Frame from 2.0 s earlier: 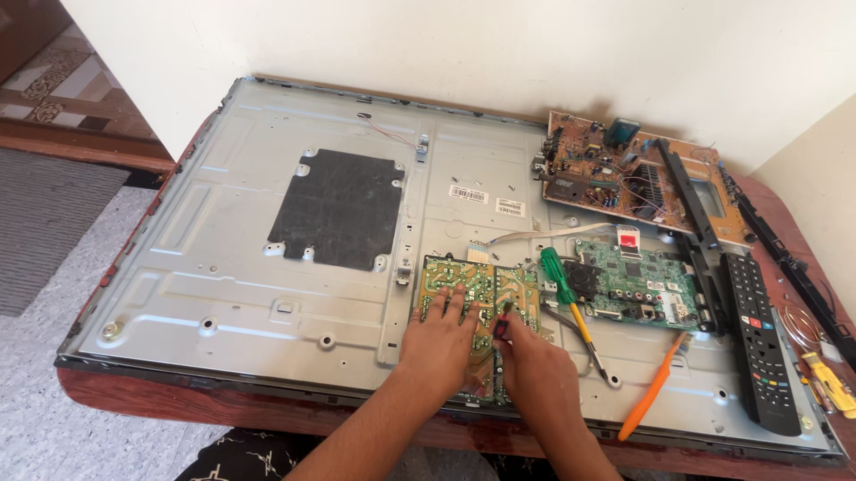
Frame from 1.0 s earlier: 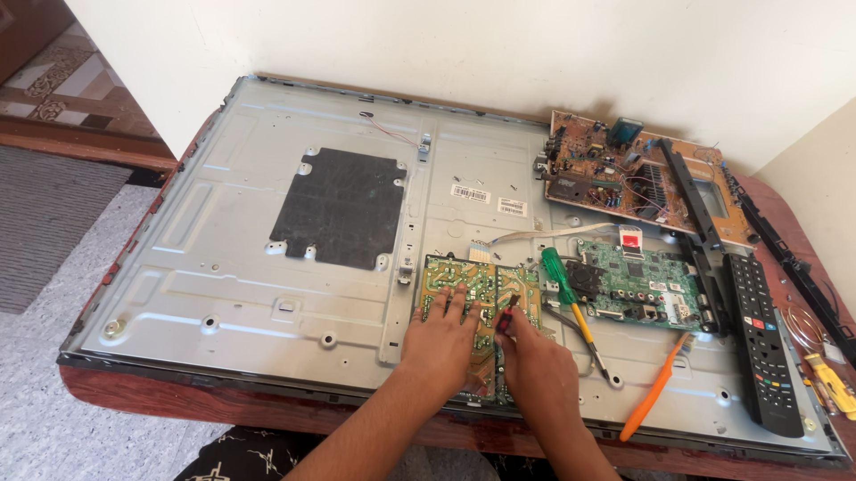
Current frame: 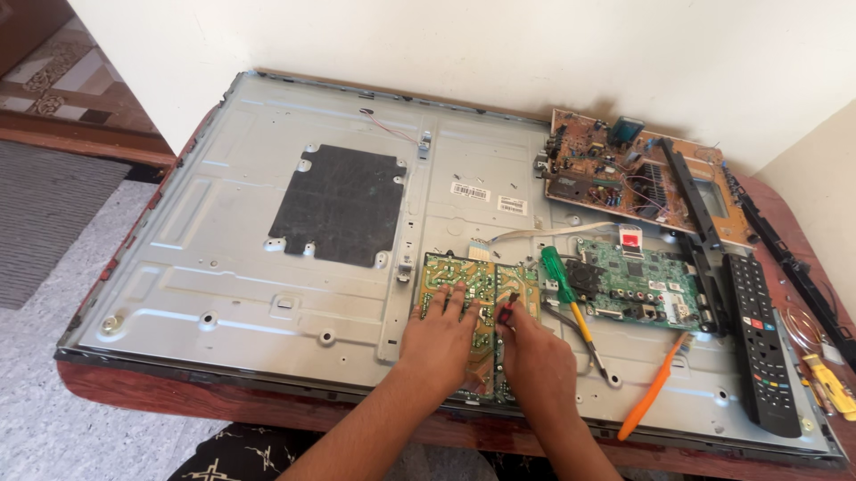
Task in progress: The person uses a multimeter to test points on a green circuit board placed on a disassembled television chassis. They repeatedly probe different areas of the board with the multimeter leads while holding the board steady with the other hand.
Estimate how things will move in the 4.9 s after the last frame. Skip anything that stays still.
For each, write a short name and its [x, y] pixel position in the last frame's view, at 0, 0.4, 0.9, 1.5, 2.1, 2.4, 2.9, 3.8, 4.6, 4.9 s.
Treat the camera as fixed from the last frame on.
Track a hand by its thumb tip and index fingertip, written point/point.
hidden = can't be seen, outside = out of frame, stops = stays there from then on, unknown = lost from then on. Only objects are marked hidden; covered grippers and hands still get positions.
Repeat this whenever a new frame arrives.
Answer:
small red and black screwdriver: [506, 313] [505, 315] [505, 320] [494, 330] [497, 318] [491, 321] [480, 324] [486, 317] [497, 317] [511, 307]
left hand: [479, 396]/[474, 301] [480, 396]/[473, 299] [479, 392]/[474, 298] [474, 367]/[479, 293] [476, 391]/[474, 298] [475, 380]/[476, 299] [467, 367]/[472, 297] [476, 376]/[478, 297] [486, 396]/[479, 296] [507, 363]/[505, 291]
right hand: [503, 329]/[509, 318] [503, 330]/[507, 316] [497, 341]/[508, 322] [488, 348]/[496, 334] [491, 339]/[495, 323] [488, 343]/[491, 322] [488, 338]/[490, 320] [490, 331]/[494, 320] [492, 335]/[496, 313] [500, 338]/[504, 320]

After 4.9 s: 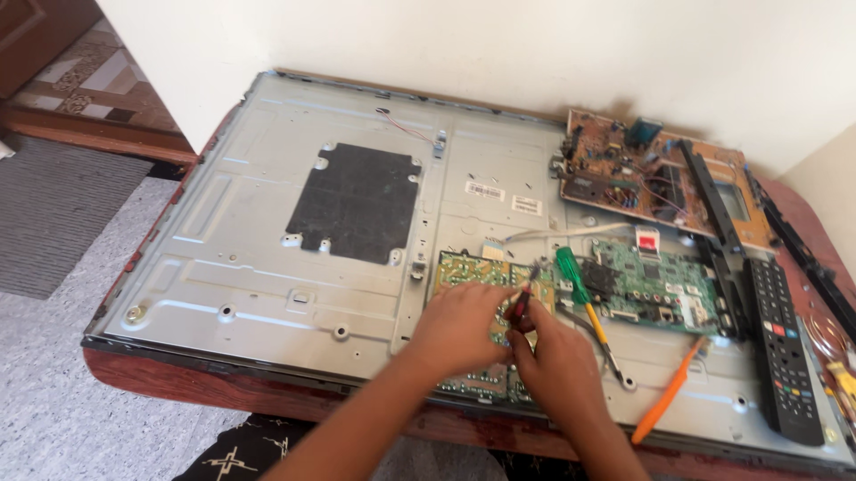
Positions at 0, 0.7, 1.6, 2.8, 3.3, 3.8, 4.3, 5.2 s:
small red and black screwdriver: [522, 305] [450, 223] [430, 217] [426, 214] [424, 210] [429, 216] [438, 218] [521, 326]
orange toothbrush: [671, 390] [660, 386] [560, 337] [571, 329] [533, 403] [622, 317] [676, 388] [677, 369]
left hand: [517, 360]/[516, 288] [461, 227]/[473, 227] [441, 219]/[452, 222] [437, 213]/[449, 218] [435, 212]/[448, 216] [439, 216]/[451, 220] [449, 219]/[459, 221] [504, 325]/[507, 298]
right hand: [509, 335]/[514, 318] [640, 382]/[660, 376] [582, 353]/[563, 337] [591, 360]/[561, 335] [585, 398]/[539, 385] [655, 346]/[630, 323] [673, 389]/[673, 380] [523, 347]/[518, 341]

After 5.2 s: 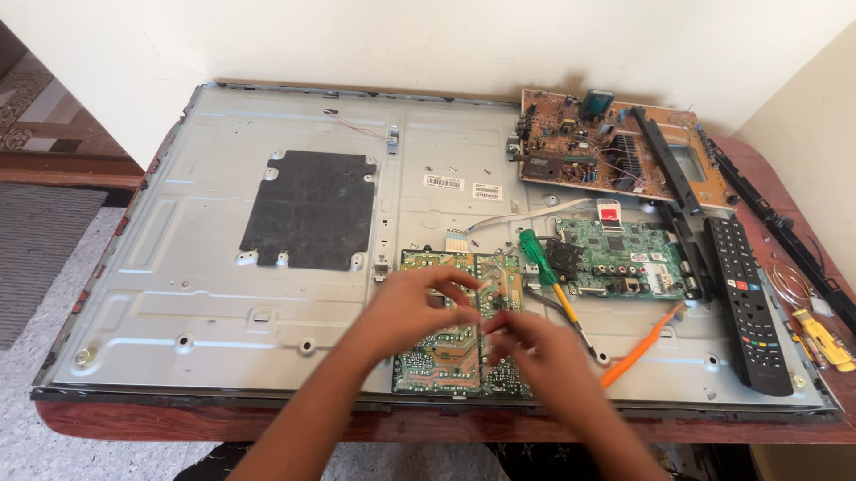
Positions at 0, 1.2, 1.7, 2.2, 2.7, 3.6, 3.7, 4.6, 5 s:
green and tan circuit board: [460, 326] [481, 291] [516, 305] [498, 335] [471, 333] [467, 333] [467, 334] [461, 322] [458, 324]
small red and black screwdriver: [492, 318] [625, 297] [668, 269] [625, 272] [576, 279] [545, 273] [553, 273] [471, 345] [451, 335]
left hand: [471, 320]/[474, 292] [436, 294]/[420, 286] [519, 370]/[507, 335] [407, 295]/[413, 290] [415, 318]/[402, 275] [413, 319]/[397, 271] [414, 320]/[398, 280] [407, 378]/[392, 266] [404, 381]/[393, 268]
right hand: [496, 339]/[491, 333] [589, 313]/[601, 312] [616, 291]/[638, 281] [594, 302]/[613, 281] [545, 285]/[560, 285] [540, 287]/[527, 293] [545, 292]/[546, 287] [450, 355]/[447, 347] [438, 353]/[440, 343]

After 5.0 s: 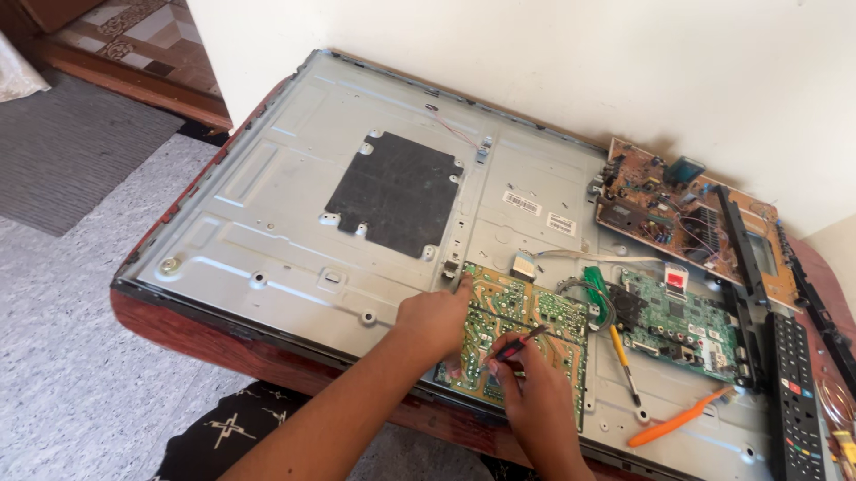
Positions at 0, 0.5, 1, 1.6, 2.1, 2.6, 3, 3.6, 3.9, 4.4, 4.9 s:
small red and black screwdriver: [511, 349] [502, 352] [500, 388] [504, 378] [479, 366] [496, 367] [484, 362] [494, 361] [481, 364] [481, 360] [492, 364]
right hand: [495, 363]/[498, 354] [491, 367]/[503, 359] [486, 392]/[497, 393] [491, 383]/[503, 389] [478, 382]/[482, 374] [484, 378]/[487, 373] [485, 377]/[484, 368] [483, 376]/[483, 368] [481, 379]/[478, 371] [480, 372]/[491, 370] [480, 380]/[482, 372]

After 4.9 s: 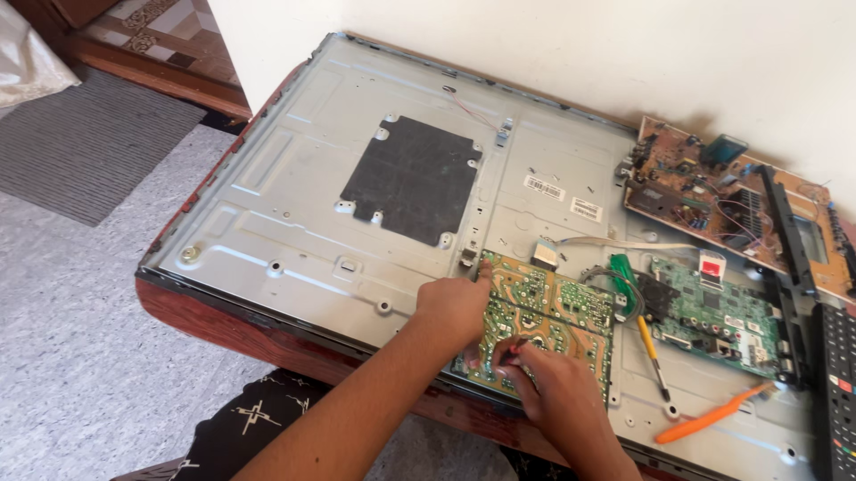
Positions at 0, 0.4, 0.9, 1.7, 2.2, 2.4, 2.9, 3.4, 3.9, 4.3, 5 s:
right hand: [497, 369]/[500, 361] [500, 367]/[502, 357] [504, 367]/[505, 360] [500, 373]/[507, 363] [503, 366]/[515, 360] [501, 377]/[508, 363] [503, 368]/[519, 369] [496, 379]/[508, 368] [498, 376]/[511, 350] [497, 370]/[509, 356] [497, 371]/[509, 358]

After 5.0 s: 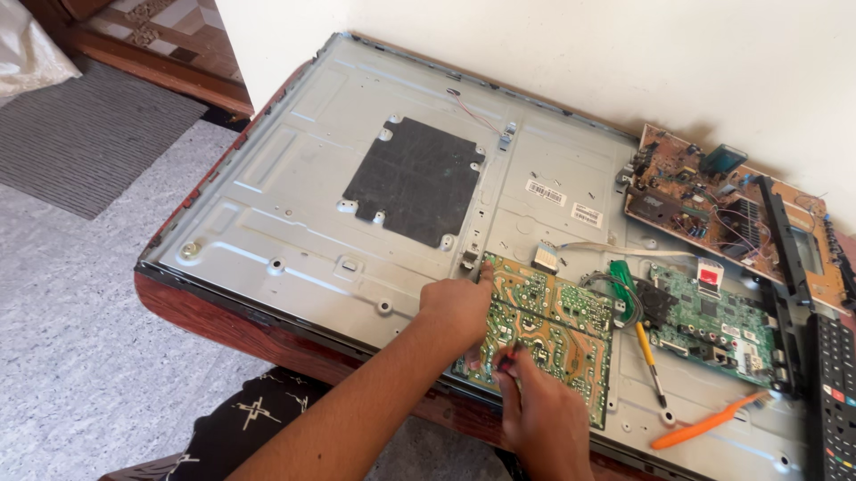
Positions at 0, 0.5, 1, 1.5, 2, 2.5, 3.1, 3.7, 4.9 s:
small red and black screwdriver: [507, 361] [499, 356] [497, 368] [489, 347] [503, 362] [513, 367] [845, 406] [716, 406] [596, 383]
orange toothbrush: [710, 422] [710, 422] [710, 422] [710, 422] [710, 422] [710, 422] [710, 422] [695, 427] [597, 364]
left hand: [469, 369]/[483, 259] [471, 354]/[483, 258] [473, 346]/[484, 258] [475, 337]/[484, 253] [471, 361]/[481, 259] [472, 363]/[482, 259] [471, 370]/[486, 260] [467, 373]/[482, 261] [461, 368]/[485, 261]
right hand: [498, 373]/[511, 361] [496, 378]/[508, 351] [490, 377]/[497, 353] [490, 375]/[500, 351] [492, 373]/[505, 358] [494, 373]/[504, 362] [805, 424]/[780, 403] [690, 407]/[703, 411] [576, 388]/[573, 330]

